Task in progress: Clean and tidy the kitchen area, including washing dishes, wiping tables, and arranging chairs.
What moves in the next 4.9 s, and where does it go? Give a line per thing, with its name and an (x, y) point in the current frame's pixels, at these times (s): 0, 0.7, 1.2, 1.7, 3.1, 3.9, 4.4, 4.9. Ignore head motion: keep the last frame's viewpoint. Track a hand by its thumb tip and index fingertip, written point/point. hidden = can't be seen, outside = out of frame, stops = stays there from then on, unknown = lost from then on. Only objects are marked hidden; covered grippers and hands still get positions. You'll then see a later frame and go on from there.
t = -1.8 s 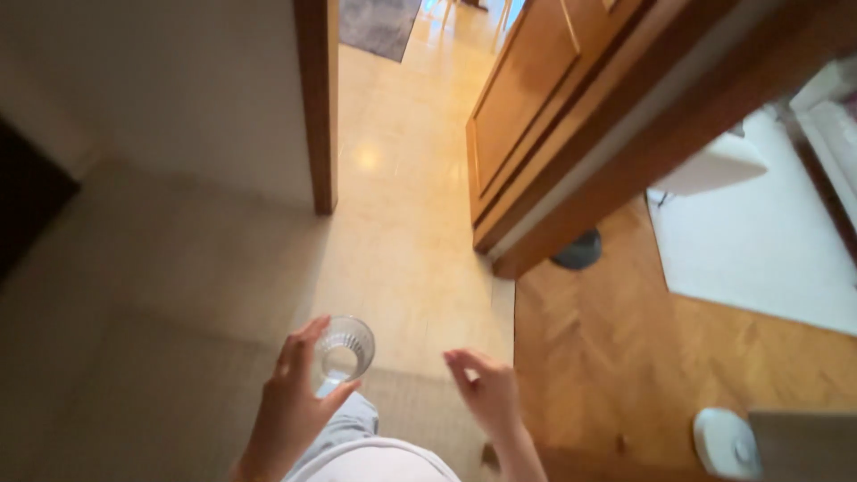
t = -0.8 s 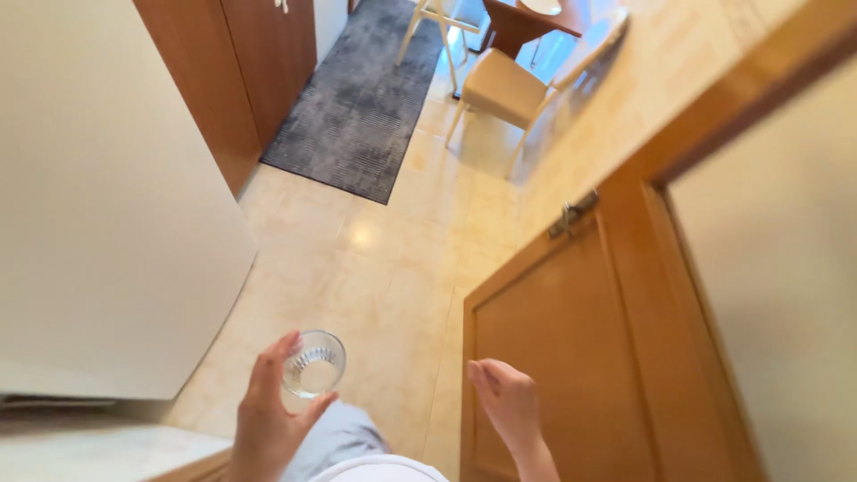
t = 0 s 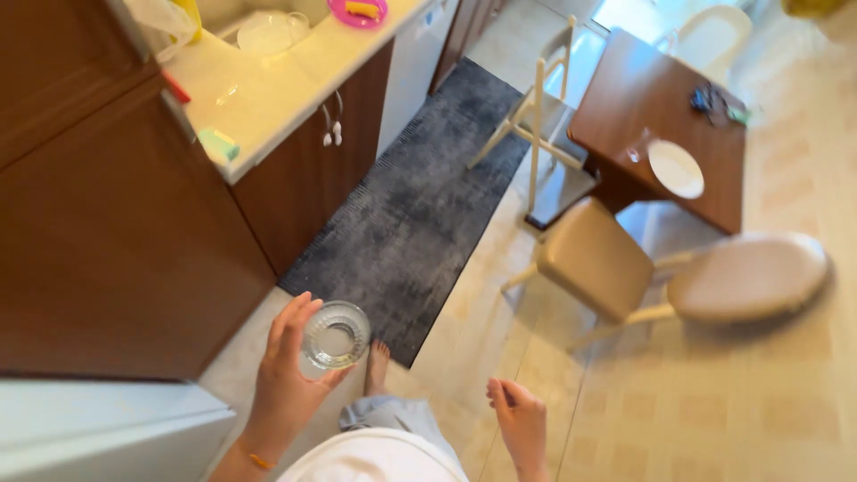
clear ribbed drinking glass: (335, 336) (298, 33) (283, 40) (276, 46) (289, 32) stops
purple plastic plate: (358, 8) (358, 8) (358, 8) (350, 13) outside (252, 94) hidden hidden
leftover piece of rolled flatbread: (362, 9) (362, 9) (362, 9) (355, 22) outside stops
left hand: (349, 362)/(316, 303) (314, 45)/(279, 27) (290, 35)/(274, 60) (294, 62)/(259, 48) outside (259, 81)/(238, 103) (451, 14)/(453, 14) (590, 76)/(594, 71)
right hand: (492, 381)/(492, 386) (389, 39)/(393, 23) (393, 7)/(395, 2) (373, 11)/(367, 11) (252, 3)/(249, 12) (355, 14)/(352, 17) (483, 28)/(482, 30) (598, 111)/(598, 114)

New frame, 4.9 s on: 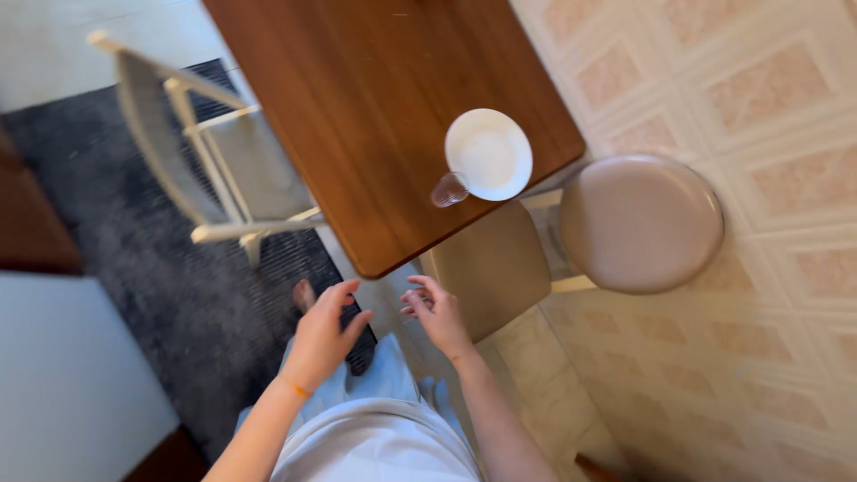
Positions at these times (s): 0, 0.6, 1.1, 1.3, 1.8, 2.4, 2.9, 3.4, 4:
white plate with crumbs: (489, 154) (489, 154) (486, 147) (477, 140) (312, 236) outside outside outside outside
small ribbed tea glass: (449, 190) (451, 193) (447, 192) (435, 170) (277, 328) outside outside outside hidden
left hand: (368, 315)/(355, 284) (443, 217)/(447, 167) (449, 191)/(452, 163) (448, 169)/(426, 130) (300, 322)/(238, 333) outside outside outside outside
right hand: (412, 296)/(408, 281) (475, 219)/(467, 220) (493, 194)/(496, 194) (496, 184)/(497, 178) (373, 220)/(365, 213) outside outside outside outside

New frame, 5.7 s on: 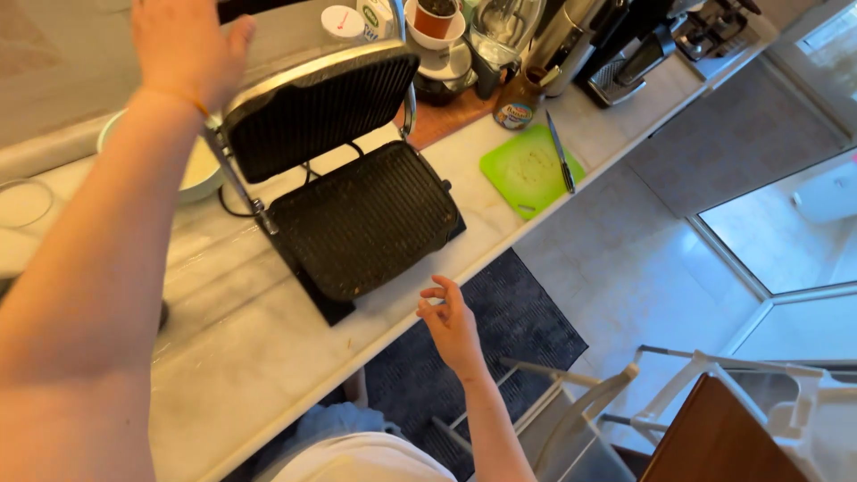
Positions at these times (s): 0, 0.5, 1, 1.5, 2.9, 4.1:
steel electric contact grill: (351, 201) (362, 177) (366, 215) (390, 199) stops
green cutting board: (530, 170) (530, 170) (530, 170) (525, 170) (229, 335) outside
black-handled kitchen knife: (560, 153) (560, 153) (560, 153) (556, 148) (294, 261) (1, 360)
left hand: (256, 27)/outside (378, 202)/(347, 187) (391, 294)/(389, 280) (513, 222)/(491, 214) (294, 438)/(276, 411) outside
right hand: (424, 302)/(434, 278) (477, 226)/(472, 221) (499, 196)/(499, 189) (552, 183)/(568, 178) (389, 318)/(390, 298) (46, 392)/(69, 366)

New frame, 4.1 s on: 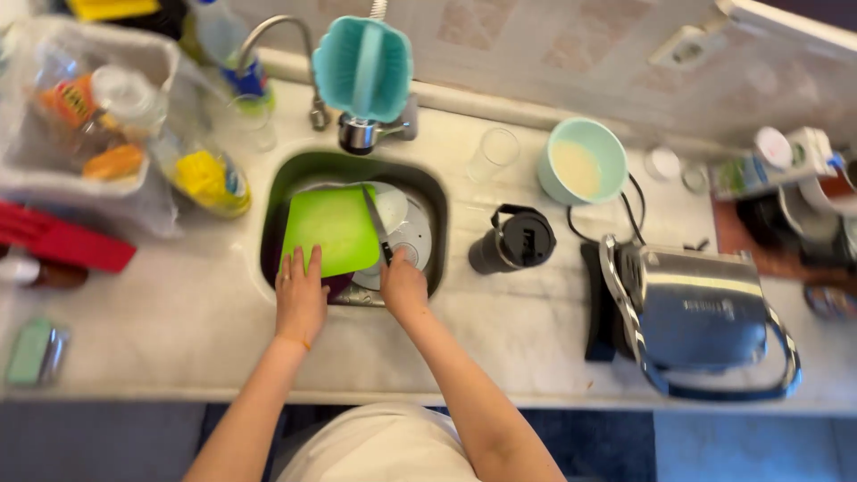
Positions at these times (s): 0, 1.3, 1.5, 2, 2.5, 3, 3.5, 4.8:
white folding chair with gray cushions: hidden outside outside outside (591, 481) outside outside outside
left hand: (324, 288)/(314, 247) outside outside (621, 455)/(606, 439) (644, 460)/(631, 455) outside outside outside
right hand: (383, 266)/(400, 259) outside outside outside outside outside outside outside

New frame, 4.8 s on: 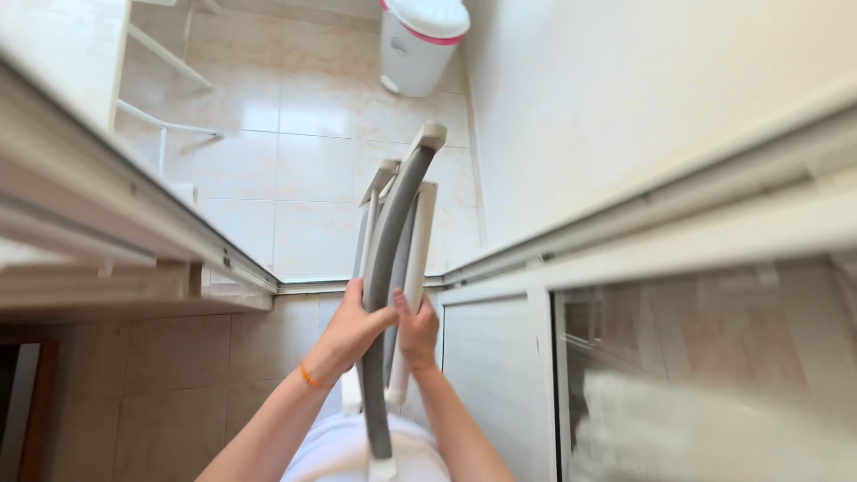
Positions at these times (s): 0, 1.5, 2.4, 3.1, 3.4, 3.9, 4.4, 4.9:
white folding chair with gray cushions: (391, 281) (272, 154) (279, 152) (279, 152) (279, 152) (253, 158) (166, 121) (179, 126)
white square folding table: (60, 47) (60, 47) (60, 47) outside outside outside stops
left hand: (395, 313)/(379, 290) (275, 158)/(268, 159) (133, 137)/(136, 140) (43, 115)/(21, 142) (53, 129)/(23, 160) (278, 194)/(272, 205) (123, 121)/(98, 128) outside
right hand: (396, 291)/(400, 296) (307, 153)/(311, 159) (189, 78)/(190, 79) (54, 34)/(74, 53) (36, 41)/(61, 59) (212, 111)/(219, 126) (198, 125)/(194, 139) (150, 111)/(150, 124)

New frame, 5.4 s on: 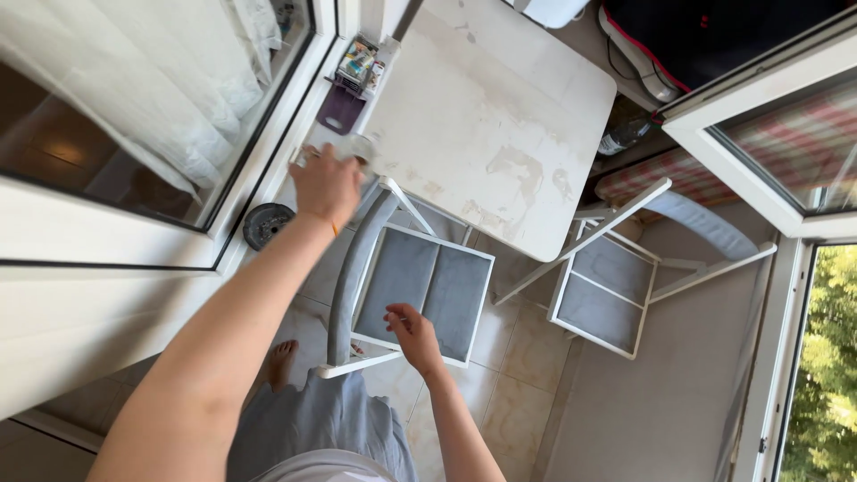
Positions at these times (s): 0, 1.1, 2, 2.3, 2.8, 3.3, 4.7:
glass mug with coffee residue: (355, 154) outside outside outside outside hidden outside
left hand: (356, 178)/(348, 181) outside outside outside outside unknown
right hand: (392, 317)/(388, 311) outside outside outside outside outside outside

